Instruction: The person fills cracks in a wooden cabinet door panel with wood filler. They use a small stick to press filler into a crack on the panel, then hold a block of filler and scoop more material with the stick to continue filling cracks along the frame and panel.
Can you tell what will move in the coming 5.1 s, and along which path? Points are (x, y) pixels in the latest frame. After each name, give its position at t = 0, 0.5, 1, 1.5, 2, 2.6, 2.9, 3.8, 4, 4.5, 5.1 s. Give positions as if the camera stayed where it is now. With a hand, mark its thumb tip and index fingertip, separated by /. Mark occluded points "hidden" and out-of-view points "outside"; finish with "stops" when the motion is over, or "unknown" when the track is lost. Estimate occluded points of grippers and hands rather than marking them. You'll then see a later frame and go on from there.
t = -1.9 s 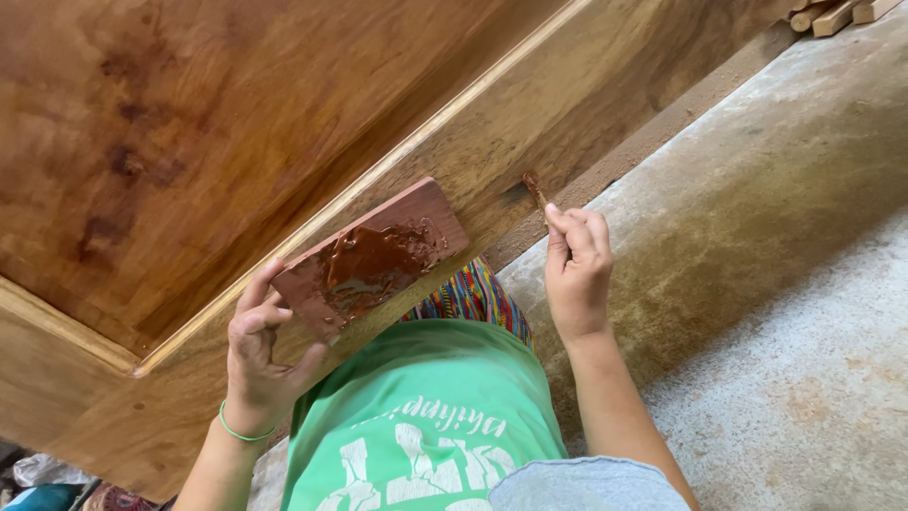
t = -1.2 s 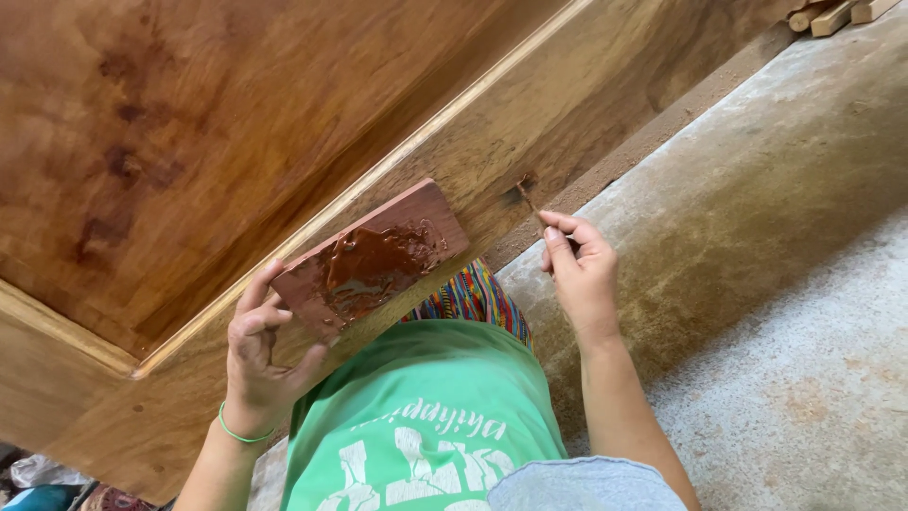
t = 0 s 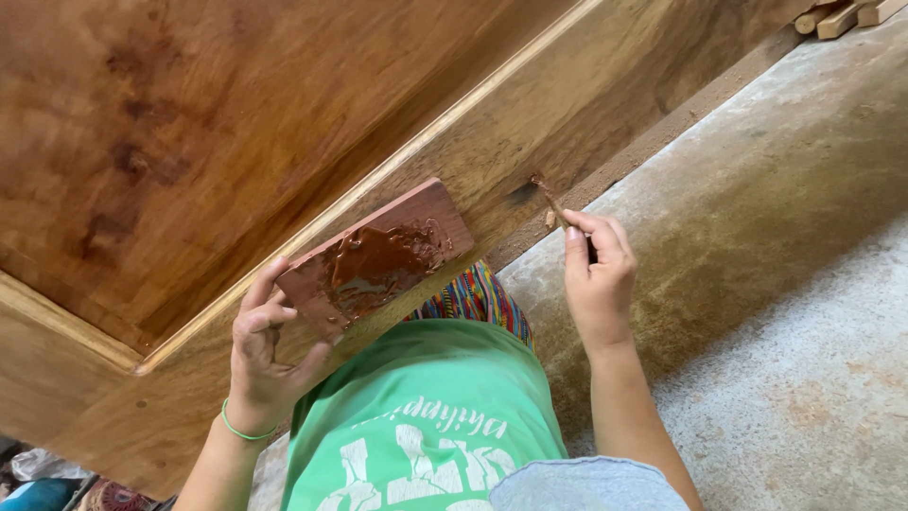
right hand: (570, 228)/(566, 213) (551, 223)/(548, 211) (556, 223)/(551, 208) (559, 221)/(553, 208) (564, 222)/(558, 207) (558, 224)/(553, 211) (561, 221)/(559, 205) (556, 229)/(550, 215) (553, 226)/(547, 213) (561, 217)/(559, 203) (565, 219)/(560, 203)

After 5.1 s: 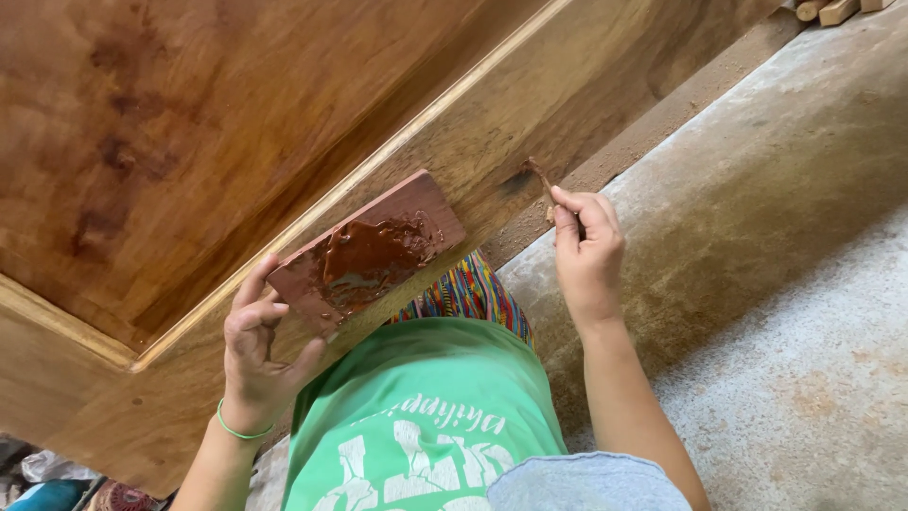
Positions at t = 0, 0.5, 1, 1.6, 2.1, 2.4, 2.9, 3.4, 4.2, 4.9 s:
small wooden filler stick: (549, 187) (541, 192) (549, 181) (535, 202) (538, 194) (548, 189) (556, 177) (548, 178) (560, 185) (551, 191)
left hand: (326, 342)/(284, 309) (332, 356)/(276, 305) (318, 353)/(266, 296) (316, 354)/(266, 298) stops
right hand: (558, 208)/(553, 193) (549, 211)/(548, 200) (560, 200)/(558, 188) (545, 220)/(543, 207) (551, 211)/(546, 197) (561, 208)/(553, 195) (570, 190)/(566, 181) (576, 194)/(562, 179) (568, 196)/(568, 183) (563, 208)/(563, 196)

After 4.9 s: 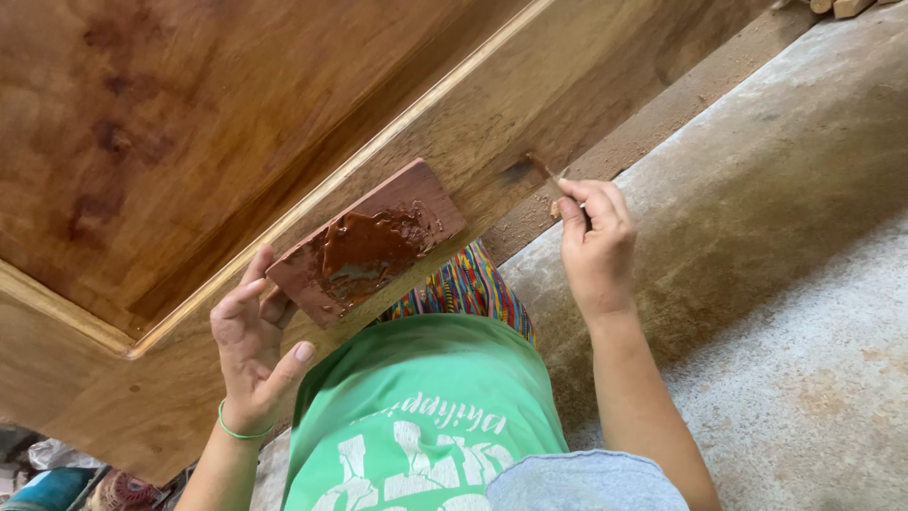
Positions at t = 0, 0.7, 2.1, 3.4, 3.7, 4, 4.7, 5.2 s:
small wooden filler stick: (555, 179) (552, 184) (567, 215) (606, 191) (594, 178) (582, 151) (538, 64) (379, 118)
reddish wooden block with brown filler: (366, 243) (368, 243) (369, 253) (398, 242) (395, 234) (388, 231) (392, 238) (392, 238)
left hand: (309, 345)/(262, 284) (308, 345)/(261, 283) (246, 327)/(249, 280) (297, 300)/(300, 271) (288, 292)/(293, 263) (245, 296)/(279, 260) (158, 230)/(50, 229) (197, 229)/(66, 198)
right hand: (566, 196)/(567, 184) (558, 205)/(562, 190) (574, 217)/(570, 198) (611, 185)/(592, 169) (601, 173)/(583, 155) (588, 152)/(572, 139) (541, 71)/(530, 66) (376, 107)/(363, 80)

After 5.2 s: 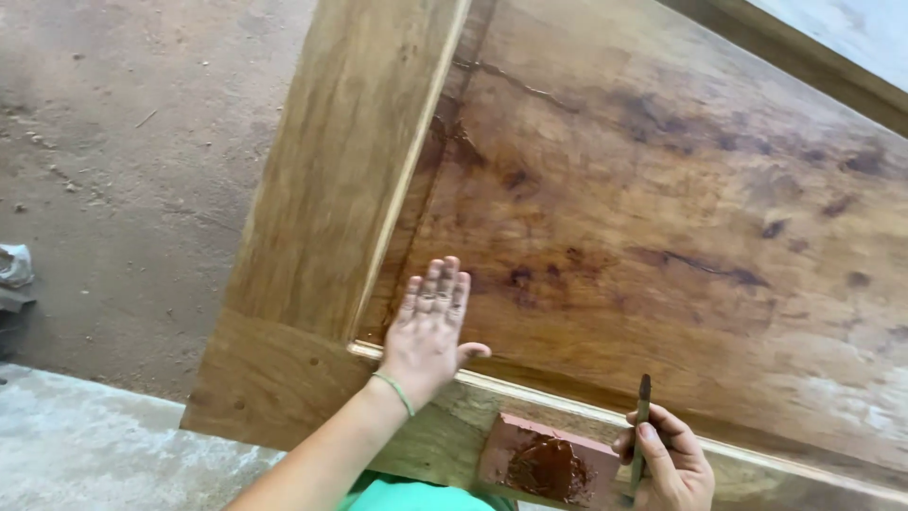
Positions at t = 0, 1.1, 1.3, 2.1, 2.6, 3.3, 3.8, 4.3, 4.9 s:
small wooden filler stick: (640, 430) outside outside outside (832, 491) (832, 475) (830, 481) (829, 484) (872, 442)
left hand: (498, 355)/(476, 274) (585, 329)/(600, 262) (593, 329)/(618, 266) (747, 358)/(780, 301) (711, 258)/(720, 260) (691, 270)/(690, 273) (689, 259)/(695, 263) (685, 269)/(689, 271) (703, 254)/(703, 257)
right hand: (649, 429)/(649, 407) outside outside outside (843, 492)/(843, 476) (842, 475)/(841, 458) (838, 482)/(835, 464) (839, 487)/(835, 469) (880, 442)/(875, 429)

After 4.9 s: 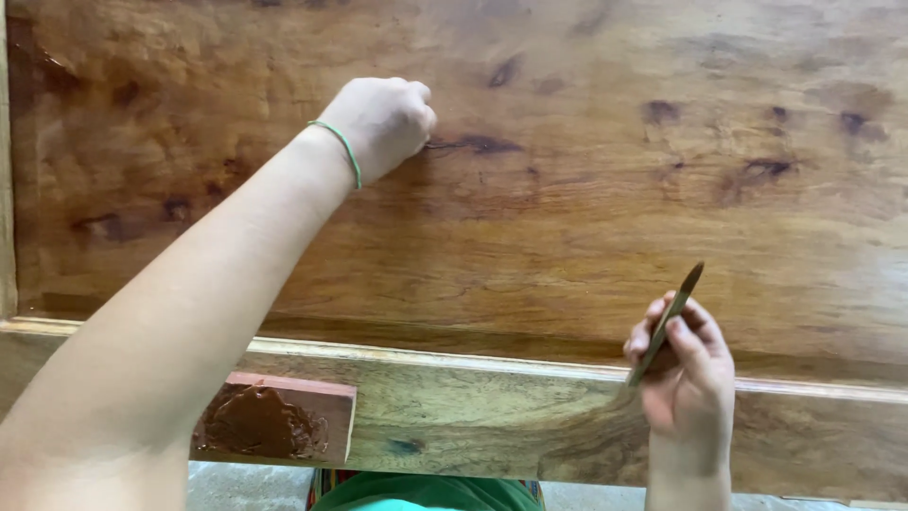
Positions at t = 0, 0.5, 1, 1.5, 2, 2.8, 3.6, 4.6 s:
small wooden filler stick: (665, 322) (679, 180) (677, 152) stops
left hand: (409, 128)/(410, 132) (412, 145)/(413, 150) (415, 124)/(415, 125) (411, 146)/(413, 148) (411, 144)/(413, 145) (417, 150)/(415, 154) (422, 151)/(417, 161) (416, 140)/(420, 146)
right hand: (675, 321)/(669, 305) (682, 179)/(688, 166) (673, 165)/(701, 153) stops

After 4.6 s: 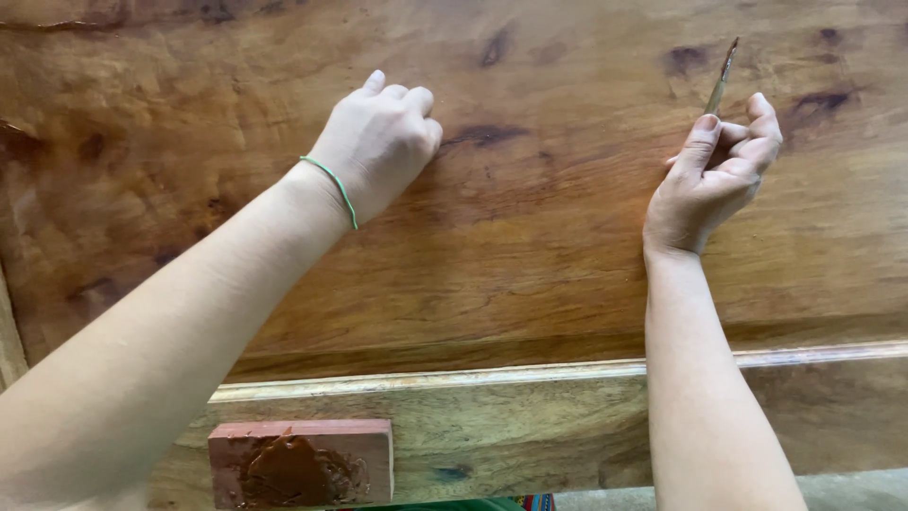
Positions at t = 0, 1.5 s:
left hand: (406, 139)/(412, 146) (405, 118)/(411, 128)

